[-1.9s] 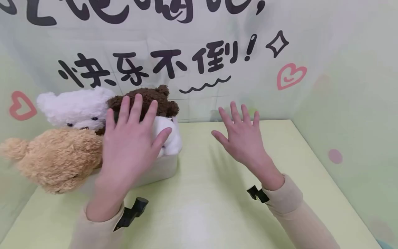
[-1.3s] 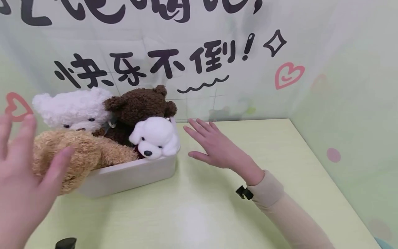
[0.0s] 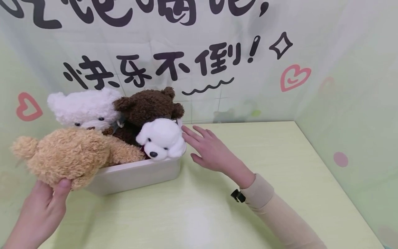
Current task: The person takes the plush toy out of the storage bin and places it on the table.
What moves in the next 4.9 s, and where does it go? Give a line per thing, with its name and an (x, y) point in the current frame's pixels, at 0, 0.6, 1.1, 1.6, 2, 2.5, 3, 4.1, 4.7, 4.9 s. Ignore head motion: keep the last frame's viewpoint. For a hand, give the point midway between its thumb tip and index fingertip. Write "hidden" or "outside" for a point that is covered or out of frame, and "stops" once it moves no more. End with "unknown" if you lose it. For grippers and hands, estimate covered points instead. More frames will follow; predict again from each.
small white plush dog in red hoodie: (161, 141) (161, 141) (161, 141) (164, 138) (161, 138) (164, 135) (171, 129) (187, 121) (201, 115) (218, 110)
tan teddy bear: (76, 156) (93, 149) (96, 149) stops
white plastic storage bin: (133, 167) (143, 164) (146, 163) stops
left hand: (63, 166) (77, 159) (90, 158) (91, 160) (92, 160) (93, 159) (92, 158) (93, 157) stops
right hand: (181, 144) (192, 144) (190, 128) (159, 137) (157, 139) (161, 135) (170, 124) (196, 105) (220, 98) (231, 95)

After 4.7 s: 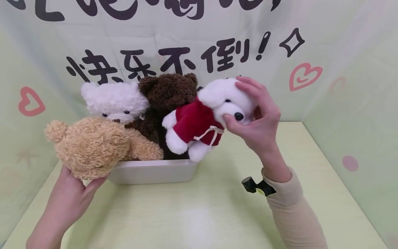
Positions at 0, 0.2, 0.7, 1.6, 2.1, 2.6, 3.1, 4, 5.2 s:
small white plush dog in red hoodie: (208, 118) (226, 112) (229, 117) (217, 124) (216, 126) (218, 124) (219, 124) (227, 120) (227, 120)
dark brown teddy bear: (165, 104) (165, 104) (165, 104) (165, 104) (165, 104) (165, 104) (165, 104) (165, 104) (172, 123)
right hand: (227, 98) (239, 95) (231, 109) (213, 121) (211, 124) (212, 123) (209, 117) (161, 108) (162, 114)

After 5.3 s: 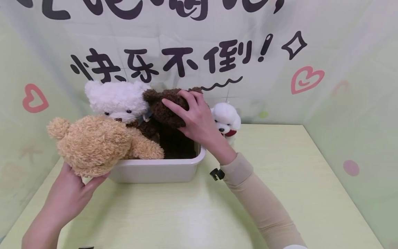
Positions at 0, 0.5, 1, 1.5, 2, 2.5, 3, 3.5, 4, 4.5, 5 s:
dark brown teddy bear: (173, 123) (176, 117) (183, 111) (189, 101) (200, 90) (216, 81) (240, 97) (252, 111) (246, 138) (236, 154) (230, 169)
right hand: (164, 114) (172, 104) (183, 96) (195, 82) (215, 73) (236, 62) (258, 78) (273, 91) (256, 117) (239, 131) (228, 141)

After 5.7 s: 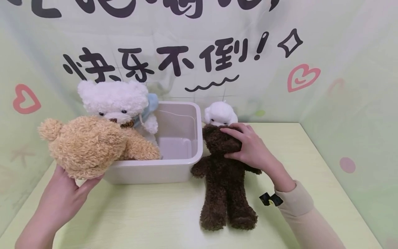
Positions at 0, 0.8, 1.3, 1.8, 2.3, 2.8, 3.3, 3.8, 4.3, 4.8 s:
dark brown teddy bear: (225, 174) (225, 174) (228, 165) stops
tan teddy bear: (95, 146) (95, 146) (95, 146) (95, 146) (95, 146) (95, 146) (79, 148) (80, 149) (86, 146) (107, 140)
right hand: (218, 143) (217, 141) (211, 132) (168, 126) (119, 136) (82, 148) (66, 157) (68, 166) (77, 159) (102, 148)

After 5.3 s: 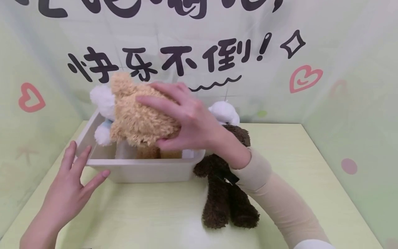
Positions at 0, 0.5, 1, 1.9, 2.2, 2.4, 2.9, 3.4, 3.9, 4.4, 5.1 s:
tan teddy bear: (144, 119) (193, 103) (219, 88) (279, 79) (290, 79) (295, 79) (319, 84) (301, 110) (293, 134) (278, 139) (276, 141)
right hand: (142, 120) (203, 91) (244, 74) (311, 66) (326, 65) (333, 65) (344, 72) (309, 93) (293, 107) (276, 114) (269, 113)

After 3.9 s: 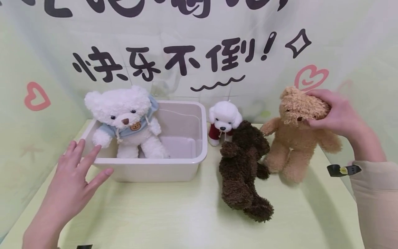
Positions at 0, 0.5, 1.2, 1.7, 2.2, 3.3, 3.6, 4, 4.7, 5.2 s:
tan teddy bear: (297, 135) (282, 140) (280, 142) (280, 142) (278, 143) (278, 144) (277, 144) (277, 144) (273, 141) (273, 141)
right hand: (298, 108) (281, 114) (273, 113) (271, 113) (268, 116) (267, 117) (267, 116) (267, 114) (236, 96) (168, 101)

